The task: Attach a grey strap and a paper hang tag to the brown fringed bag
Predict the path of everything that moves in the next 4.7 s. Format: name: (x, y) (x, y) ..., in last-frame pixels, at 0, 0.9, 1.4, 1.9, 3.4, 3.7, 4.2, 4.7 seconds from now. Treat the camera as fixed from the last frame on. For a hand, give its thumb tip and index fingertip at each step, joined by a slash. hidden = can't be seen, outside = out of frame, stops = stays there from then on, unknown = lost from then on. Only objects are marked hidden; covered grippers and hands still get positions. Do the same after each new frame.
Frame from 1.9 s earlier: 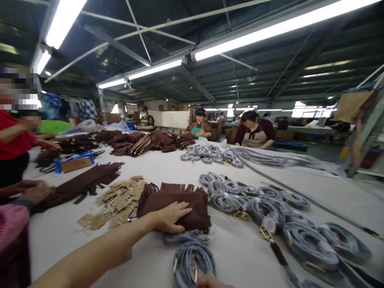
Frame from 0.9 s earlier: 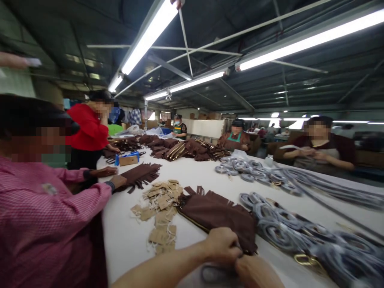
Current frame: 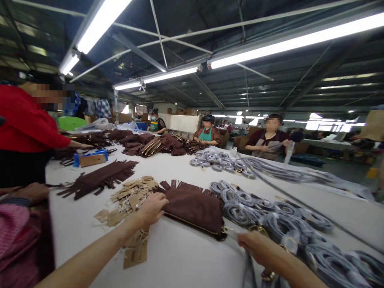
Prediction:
coiled grey strap: (258, 277) (258, 277) (258, 277) (258, 277) (258, 277) (258, 277) (258, 277) (223, 272)
left hand: (162, 213)/(167, 206) (189, 206)/(187, 212) (207, 242)/(216, 243) (206, 227)/(215, 220) (209, 222)/(212, 216) (210, 223)/(216, 217) (208, 222)/(216, 220) (211, 220)/(218, 218)

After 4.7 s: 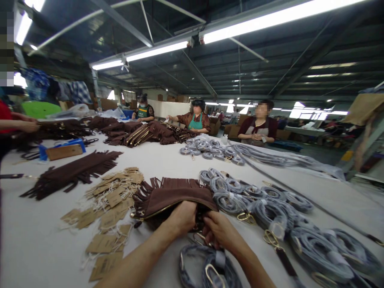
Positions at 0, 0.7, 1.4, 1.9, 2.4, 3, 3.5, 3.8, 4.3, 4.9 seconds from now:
coiled grey strap: (209, 266) (209, 249) (207, 246) (207, 244) (207, 245) (207, 245) (208, 245) (208, 245) stops
left hand: (197, 213)/(205, 210) (209, 221)/(207, 219) (208, 212)/(203, 210) (205, 210)/(204, 208) (204, 206)/(201, 202) (207, 211)/(202, 206) (206, 211)/(206, 212) (204, 209)/(206, 213) (202, 211)/(204, 217) (201, 212)/(202, 217)
right hand: (205, 219)/(199, 224) (215, 200)/(212, 200) (205, 209)/(205, 212) (209, 207)/(207, 209) (211, 207)/(209, 209) (207, 210)/(206, 211) (209, 209)/(208, 212) (210, 210)/(207, 211) (208, 211)/(208, 214) (206, 211)/(202, 216)

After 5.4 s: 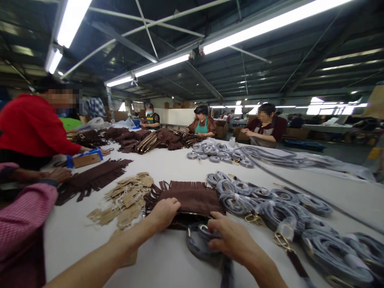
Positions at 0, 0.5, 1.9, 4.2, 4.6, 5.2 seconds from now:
brown fringed bag: (185, 204) (192, 214) (191, 219) (161, 213) (163, 217) (158, 212)
coiled grey strap: (204, 241) (188, 226) (230, 250) hidden hidden (191, 256)
left hand: (176, 212)/(179, 211) (187, 196)/(188, 203) (166, 228)/(168, 227) unknown
right hand: (215, 244)/(211, 237) (199, 226)/(193, 228) (178, 230)/(178, 232) (166, 192)/(165, 194) (169, 189)/(170, 191) (168, 189)/(168, 192)

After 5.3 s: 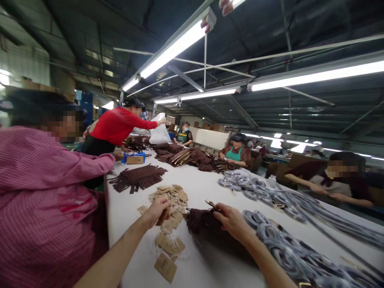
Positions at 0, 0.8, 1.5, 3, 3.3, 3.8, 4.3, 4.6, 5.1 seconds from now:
brown fringed bag: (216, 230) (222, 241) (222, 241) (220, 228) (218, 229) (219, 228) (222, 229) (227, 229) (228, 228)
coiled grey strap: (271, 284) outside outside outside outside outside (308, 282) (314, 282) outside
brown paper hang tag: (164, 214) (163, 222) (166, 268) (236, 285) outside outside outside outside outside
left hand: (173, 201)/(167, 206) (174, 210)/(169, 211) (177, 252)/(175, 258) (189, 216)/(196, 216) (254, 278)/(267, 283) (249, 264)/(259, 273) (257, 262)/(263, 267) (258, 267)/(262, 271) (258, 265)/(261, 269)
right hand: (215, 214)/(214, 216) (185, 228)/(181, 221) (197, 230)/(198, 243) (228, 231)/(231, 240) (280, 237)/(277, 242) (262, 273)/(262, 277) (272, 258)/(273, 271) (267, 264)/(270, 275) (273, 273)/(271, 279)

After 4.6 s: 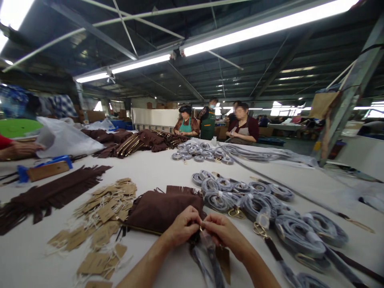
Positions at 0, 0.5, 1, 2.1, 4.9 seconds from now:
brown fringed bag: (164, 211) (166, 210) (167, 211) (167, 211) (118, 234)
brown paper hang tag: (224, 262) (229, 260) (227, 261) (226, 262) (160, 248)
left hand: (197, 228)/(200, 230) (197, 226)/(199, 229) (196, 226)/(199, 228) (196, 234)/(199, 237) (160, 209)/(157, 215)
right hand: (201, 224)/(205, 230) (208, 226)/(207, 232) (204, 227)/(204, 234) (205, 231)/(203, 238) (163, 244)/(166, 232)

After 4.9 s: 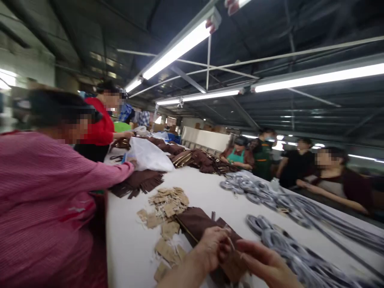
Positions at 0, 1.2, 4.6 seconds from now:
brown paper hang tag: (233, 266) (224, 250) hidden
left hand: (232, 230)/(227, 234) (227, 265)/(229, 246) (173, 220)/(174, 205)

